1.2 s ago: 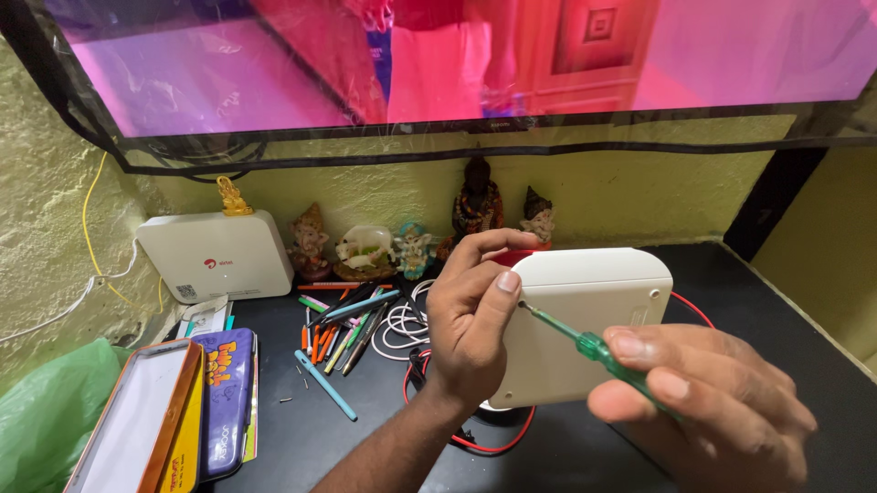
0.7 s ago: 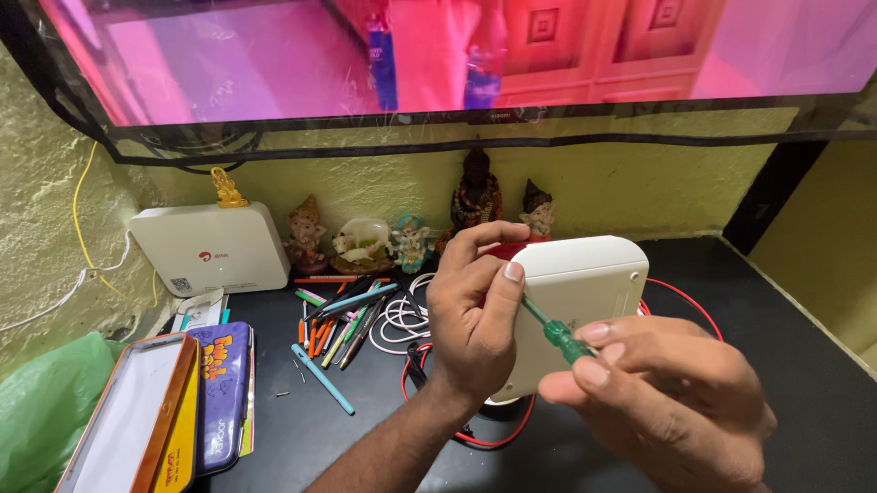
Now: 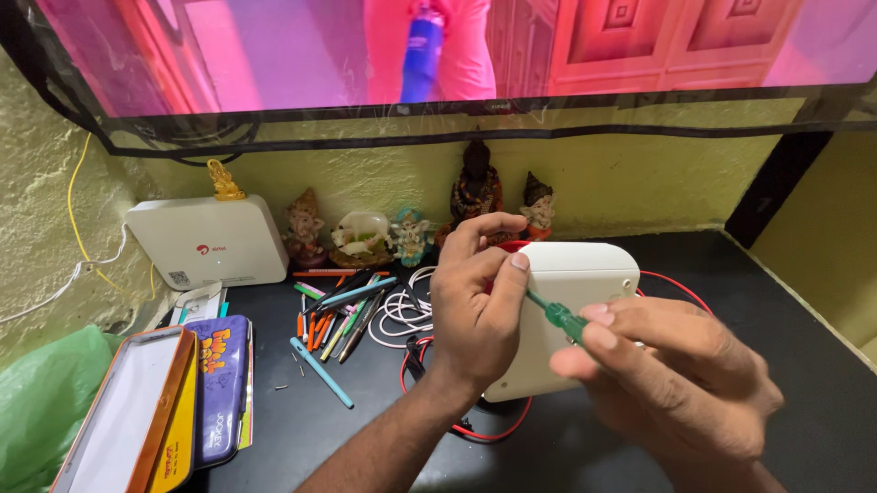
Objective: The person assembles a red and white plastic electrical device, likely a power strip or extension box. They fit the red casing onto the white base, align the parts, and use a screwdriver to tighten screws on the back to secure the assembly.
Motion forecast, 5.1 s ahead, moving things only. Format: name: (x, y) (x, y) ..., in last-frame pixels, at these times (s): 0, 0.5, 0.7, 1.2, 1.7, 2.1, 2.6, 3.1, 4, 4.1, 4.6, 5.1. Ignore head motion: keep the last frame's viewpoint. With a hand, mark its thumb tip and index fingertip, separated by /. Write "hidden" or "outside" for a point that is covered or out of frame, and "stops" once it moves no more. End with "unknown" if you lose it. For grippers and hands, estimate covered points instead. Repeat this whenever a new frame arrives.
white plastic back cover: (555, 318) (539, 313) (533, 311) (528, 312) (516, 316) (516, 308) (508, 305) (532, 301) (535, 303) (529, 292) (535, 282) (557, 299)
green-handled screwdriver: (565, 320) (554, 306) (548, 301) (553, 288) (540, 280) (541, 281) (567, 276) (607, 264) (621, 234) (626, 219) (616, 262) (620, 266)
left hand: (520, 255)/(531, 265) (506, 251)/(516, 257) (503, 251)/(513, 257) (497, 247)/(507, 252) (493, 246)/(500, 256) (489, 241)/(500, 249) (516, 247)/(506, 253) (505, 296)/(544, 261) (528, 273)/(528, 256) (523, 271)/(518, 255) (525, 263)/(522, 249) (529, 259)/(528, 248)
right hand: (554, 356)/(585, 326) (557, 323)/(592, 300) (576, 321)/(593, 281) (589, 311)/(607, 279) (568, 303)/(575, 243) (581, 292)/(580, 263) (582, 277)/(579, 258) (619, 258)/(595, 261) (629, 245)/(608, 230) (637, 219)/(613, 219) (553, 282)/(564, 257) (564, 263)/(576, 241)

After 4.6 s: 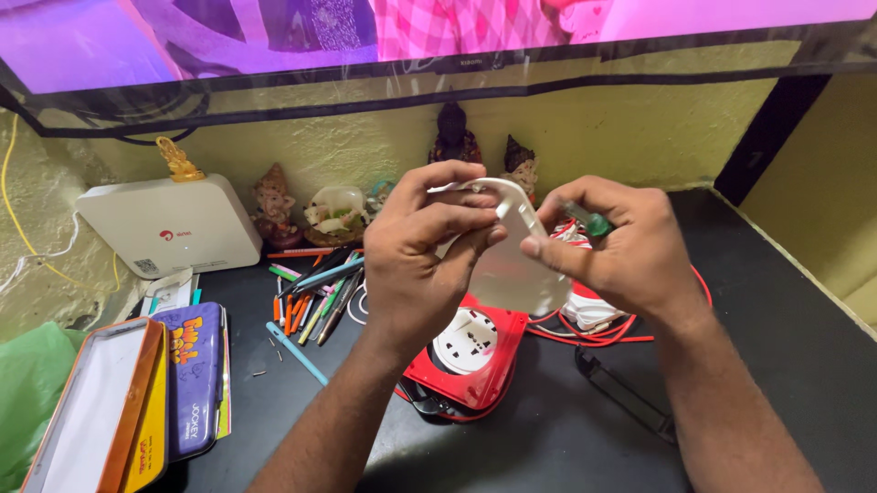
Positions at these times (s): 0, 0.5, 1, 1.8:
white plastic back cover: (510, 249) (532, 267) (532, 269) (598, 400)
green-handled screwdriver: (596, 223) (600, 228) (590, 232) (608, 281)
left hand: (497, 229)/(493, 214) (501, 225)/(497, 212) (504, 223)/(494, 217) (560, 318)/(575, 295)
right hand: (529, 247)/(542, 220) (540, 227)/(553, 202) (536, 227)/(548, 204) (593, 318)/(573, 299)

